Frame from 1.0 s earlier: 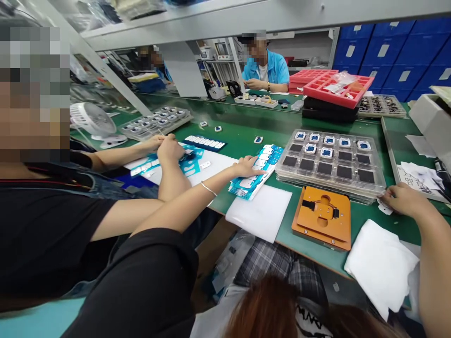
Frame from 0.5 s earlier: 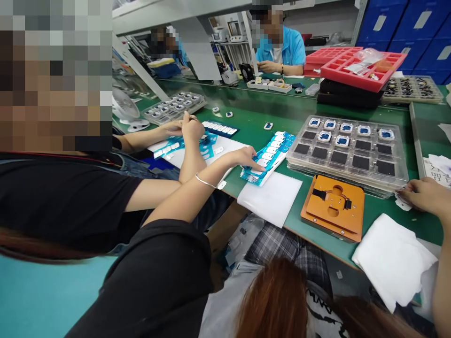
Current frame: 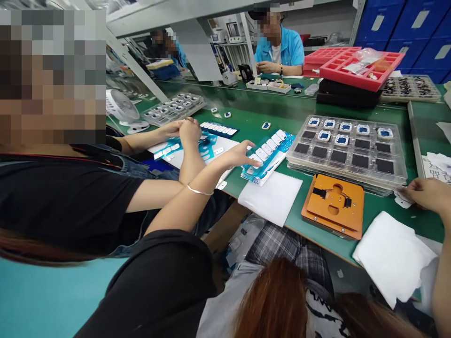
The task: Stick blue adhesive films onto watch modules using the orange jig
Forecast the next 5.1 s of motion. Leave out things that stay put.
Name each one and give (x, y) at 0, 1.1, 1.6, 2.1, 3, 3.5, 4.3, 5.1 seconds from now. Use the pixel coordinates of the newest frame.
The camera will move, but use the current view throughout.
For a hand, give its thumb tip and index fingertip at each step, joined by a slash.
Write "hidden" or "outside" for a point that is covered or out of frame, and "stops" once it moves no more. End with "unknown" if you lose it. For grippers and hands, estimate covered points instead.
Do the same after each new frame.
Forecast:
blue carrier strip of adhesive films: (266, 152) (306, 144) (322, 162) (301, 164) (270, 168) stops
white and blue watch module: (341, 140) (341, 140) (341, 140) (341, 140) (341, 140) (341, 140) (337, 138) (335, 172)
adhesive film with white backing: hidden (344, 176) (358, 173) (339, 184) (334, 197) (337, 198) (336, 197) (332, 192)
left hand: (264, 169)/(256, 150) (342, 175)/(334, 184) (332, 176)/(325, 186) unknown
right hand: (398, 188)/(415, 194) (336, 187)/(345, 168) (366, 172)/(371, 162) (346, 191)/(335, 182) (338, 209)/(339, 203) (353, 180)/(350, 176) (340, 144)/(343, 140) (334, 180)/(339, 158)

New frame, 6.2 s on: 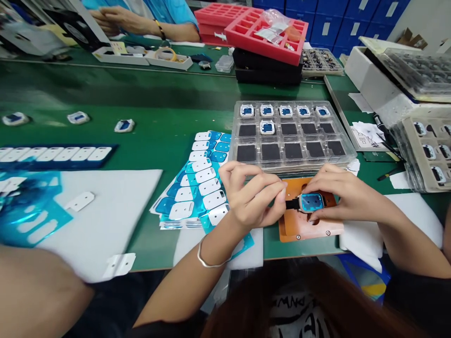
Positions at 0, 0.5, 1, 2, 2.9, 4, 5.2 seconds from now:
left hand: (281, 189)/(285, 191) (279, 184)/(280, 192) (279, 181)/(280, 192) (281, 180)/(279, 191) (279, 181)/(279, 191) (277, 181)/(278, 191) (276, 184)/(276, 198)
right hand: (309, 221)/(303, 198) (309, 219)/(305, 199) (310, 217)/(311, 199) (310, 216)/(312, 202) (309, 221)/(288, 195) (310, 214)/(303, 199) (302, 207)/(287, 198)

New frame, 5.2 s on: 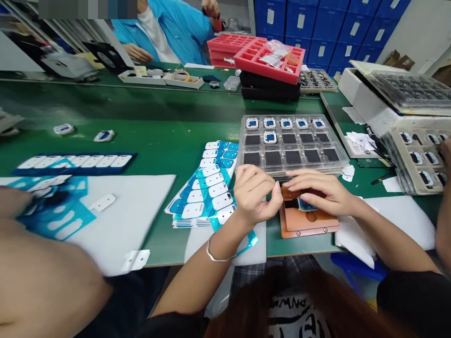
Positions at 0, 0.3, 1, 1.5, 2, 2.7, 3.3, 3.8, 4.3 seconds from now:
white and blue watch module: (307, 203) (308, 203) (302, 200) (300, 199) (302, 202) (291, 182) (286, 181) (282, 190) (285, 191)
adhesive film with white backing: hidden hidden (302, 201) (301, 199) (303, 202) (379, 138) (350, 170) (349, 171) hidden
left hand: (278, 183)/(277, 196) (285, 188)/(285, 198) (308, 213)/(307, 183) (308, 217)/(303, 177) (310, 216)/(307, 180) (286, 196)/(292, 160) (272, 181)/(294, 166) (267, 174)/(297, 186) (270, 183)/(295, 184)
right hand: (300, 203)/(287, 196) (307, 220)/(305, 198) (311, 194)/(304, 190) (309, 197)/(307, 195) (306, 200)/(306, 197) (375, 137)/(389, 132) (356, 165)/(351, 165) (355, 168)/(350, 166) unknown

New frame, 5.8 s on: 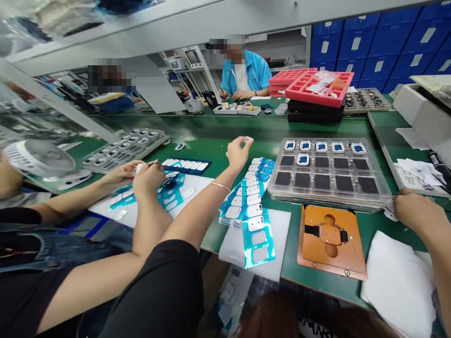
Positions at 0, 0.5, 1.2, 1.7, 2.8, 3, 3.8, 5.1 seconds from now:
blue carrier strip of adhesive films: (254, 211) (254, 211) (254, 211) (255, 212) (280, 223) (274, 220) (247, 199) (249, 198)
white and blue watch module: (248, 140) (226, 145) stops
adhesive film with white backing: hidden hidden hidden hidden (341, 209) (339, 215) hidden (329, 233)
left hand: (250, 137)/(250, 139) (255, 155)/(246, 155) (252, 174)/(248, 174) (257, 185)/(247, 178) (342, 217)/(326, 232) (340, 217)/(332, 229) (235, 144)/(244, 155) (308, 162)/(304, 164)
right hand: (402, 205)/(396, 212) (396, 204)/(393, 211) (389, 199)/(389, 204) (391, 195)/(392, 202) (328, 228)/(341, 213) (330, 227)/(339, 211) unknown

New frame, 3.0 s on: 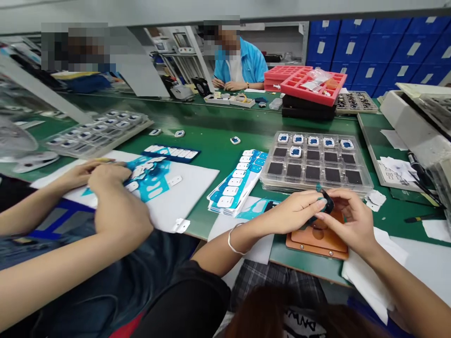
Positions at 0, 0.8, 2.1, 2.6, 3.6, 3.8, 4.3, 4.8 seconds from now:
blue carrier strip of adhesive films: (266, 206) (242, 184) (242, 188) stops
white and blue watch module: (295, 152) (295, 152) (296, 152) (323, 209) hidden hidden hidden (317, 213)
adhesive film with white backing: (327, 202) hidden (317, 220) hidden hidden hidden hidden hidden
left hand: (328, 202)/(320, 215) (230, 132)/(239, 144) (300, 156)/(297, 158) (325, 233)/(322, 213) unknown

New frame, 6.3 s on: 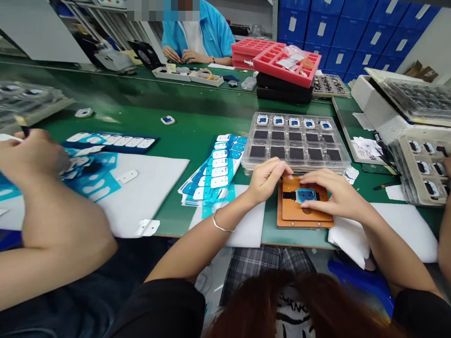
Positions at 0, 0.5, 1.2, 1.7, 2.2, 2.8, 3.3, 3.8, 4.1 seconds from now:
white and blue watch module: (306, 195) (306, 190) (308, 180) (296, 187) (297, 191) (292, 179) (284, 175) (276, 157) (219, 122)
adhesive film with white backing: hidden hidden (307, 181) (296, 188) (298, 191) (346, 170) (353, 172) (350, 175) (347, 176)
left hand: (283, 164)/(291, 177) (265, 156)/(277, 170) (304, 214)/(307, 168) (300, 219)/(305, 172) (303, 217)/(311, 178) (286, 202)/(301, 166) (264, 169)/(302, 171) (253, 151)/(279, 143) (219, 115)/(215, 118)
right hand: (300, 205)/(297, 185) (274, 213)/(262, 187) (314, 184)/(309, 176) (303, 185)/(301, 182) (302, 190)/(301, 187) (344, 168)/(348, 170) (356, 169)/(357, 167) (353, 173)/(350, 174) (351, 175)/(349, 178)

